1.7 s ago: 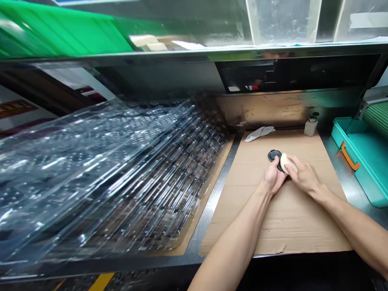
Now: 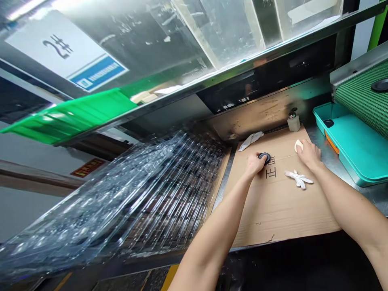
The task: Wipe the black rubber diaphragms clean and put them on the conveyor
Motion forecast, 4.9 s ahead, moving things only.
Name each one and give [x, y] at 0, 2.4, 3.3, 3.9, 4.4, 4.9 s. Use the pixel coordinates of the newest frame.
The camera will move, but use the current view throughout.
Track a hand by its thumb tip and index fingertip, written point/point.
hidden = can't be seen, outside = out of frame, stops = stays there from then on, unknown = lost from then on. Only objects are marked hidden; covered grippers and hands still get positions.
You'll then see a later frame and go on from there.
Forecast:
black rubber diaphragm: [263, 157] [238, 160] stops
black rubber diaphragm: [267, 159] [243, 157] stops
black rubber diaphragm: hidden [383, 87] [259, 162] [272, 171] [272, 171] [269, 166]
small white wiping cloth: [299, 179] [299, 179] [288, 168] [276, 163] [278, 164] [280, 148]
left hand: [267, 154]/[262, 155] outside/[383, 80] [254, 158]/[266, 153] [264, 155]/[279, 168] [265, 155]/[280, 171] [261, 156]/[275, 159]

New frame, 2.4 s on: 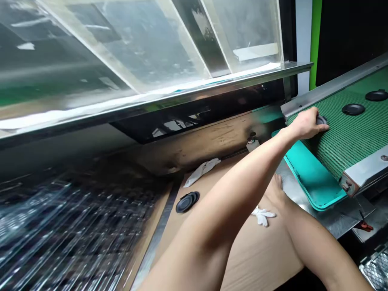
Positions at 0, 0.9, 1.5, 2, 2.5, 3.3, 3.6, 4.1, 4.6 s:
black rubber diaphragm: [321, 122] [213, 201] [229, 212] [228, 213] [225, 205] [219, 203] stops
small white wiping cloth: [263, 215] [250, 203] [234, 200] [237, 200] [238, 183] [241, 188] stops
left hand: [328, 126]/[321, 117] [205, 197]/[221, 188] [216, 194]/[238, 206] [218, 195]/[239, 209] [214, 195]/[233, 196] [210, 198]/[226, 190] [211, 197]/[226, 191] [208, 199]/[220, 194] [208, 198]/[223, 194]

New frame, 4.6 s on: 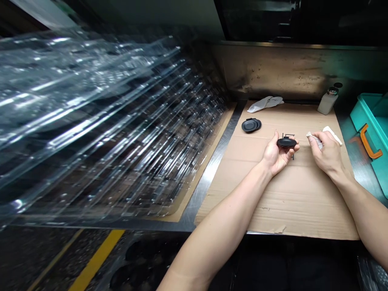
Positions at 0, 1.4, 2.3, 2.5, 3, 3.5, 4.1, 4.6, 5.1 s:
black rubber diaphragm: [287, 143] [298, 154] [303, 157] [300, 156] [287, 145] [291, 142] [293, 143] [288, 143] [294, 141]
white half-round sponge: [331, 133] [331, 133] [331, 133] [331, 133] [331, 133] [319, 132] [301, 135] [304, 143] [326, 133]
small white wiping cloth: [313, 138] [307, 149] [305, 150] [308, 150] [311, 153] [325, 160] stops
left hand: [277, 133]/[294, 136] [297, 132]/[306, 155] [301, 137]/[306, 158] [294, 134]/[304, 153] [278, 134]/[299, 140] [284, 132]/[295, 130] [287, 137]/[296, 134] [281, 133]/[293, 132] [296, 134]/[292, 126]
right hand: [310, 137]/[309, 139] [304, 148]/[303, 150] [302, 149]/[302, 152] [306, 148]/[305, 151] [309, 150]/[312, 157] [315, 140]/[316, 133] [293, 152]/[290, 146] [304, 150]/[303, 134] [324, 140]/[325, 128]

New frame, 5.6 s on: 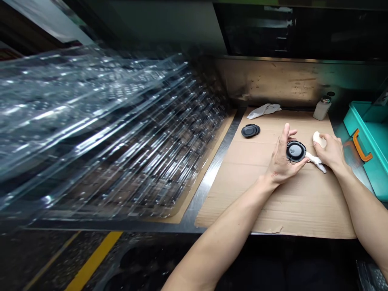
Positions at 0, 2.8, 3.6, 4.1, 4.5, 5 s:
black rubber diaphragm: [296, 151] [248, 132] stops
black rubber diaphragm: hidden outside [289, 145] stops
small white wiping cloth: [316, 162] [316, 162] [321, 123] [332, 97] [329, 99] [329, 100]
left hand: [313, 161]/[288, 122] outside [283, 134]/[289, 135] [286, 134]/[291, 136] [285, 130]/[292, 136] [286, 136]/[293, 135]

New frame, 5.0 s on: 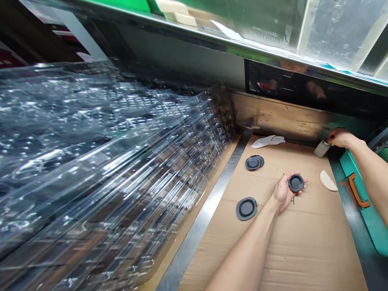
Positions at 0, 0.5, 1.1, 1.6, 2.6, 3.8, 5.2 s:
black rubber diaphragm: [296, 183] [298, 181] [300, 189] [304, 194] [291, 182] hidden [294, 178]
small white wiping cloth: [328, 141] [328, 159] [312, 191] [312, 192] [321, 187] [314, 193] [337, 214]
left hand: [292, 175]/[299, 173] [293, 170]/[304, 175] [295, 170]/[307, 190] [303, 174]/[308, 197] [282, 173]/[300, 179] unknown
right hand: [329, 142]/[329, 143] [324, 146]/[324, 148] [306, 184]/[303, 184] [306, 186]/[305, 189] [314, 177]/[313, 181] [305, 185]/[302, 186] [321, 179]/[322, 173]

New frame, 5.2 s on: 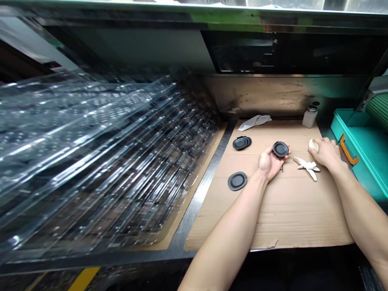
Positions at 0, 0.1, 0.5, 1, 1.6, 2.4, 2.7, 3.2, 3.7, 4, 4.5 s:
black rubber diaphragm: [280, 149] [281, 150] [279, 151] [279, 151] [282, 153] [283, 153] [283, 150] [284, 150] [275, 151] [275, 150] [285, 155]
white half-round sponge: [313, 145] [311, 144] [286, 145] [286, 149] [289, 152] [305, 138] [281, 153] [282, 153] [308, 145] stops
small white wiping cloth: [307, 167] [307, 167] [307, 167] [307, 167] [307, 167] [307, 167] [307, 167] [307, 167] [307, 167] [307, 167] [296, 155]
left hand: [274, 145]/[284, 141] [275, 146]/[284, 142] [274, 146]/[284, 143] [274, 147]/[285, 146] [275, 146]/[284, 148] [275, 147]/[287, 148] [275, 146]/[286, 145] [277, 147]/[289, 144] [268, 145]/[281, 143] [266, 144]/[281, 142] [278, 144]/[290, 145]
right hand: [310, 146]/[312, 141] [308, 147]/[309, 143] [280, 158]/[278, 151] [284, 161]/[281, 155] [293, 159]/[289, 159] [300, 143]/[299, 135] [281, 158]/[280, 152] [281, 157]/[280, 153] [308, 143]/[310, 142] [306, 150]/[315, 155] [296, 154]/[293, 153]

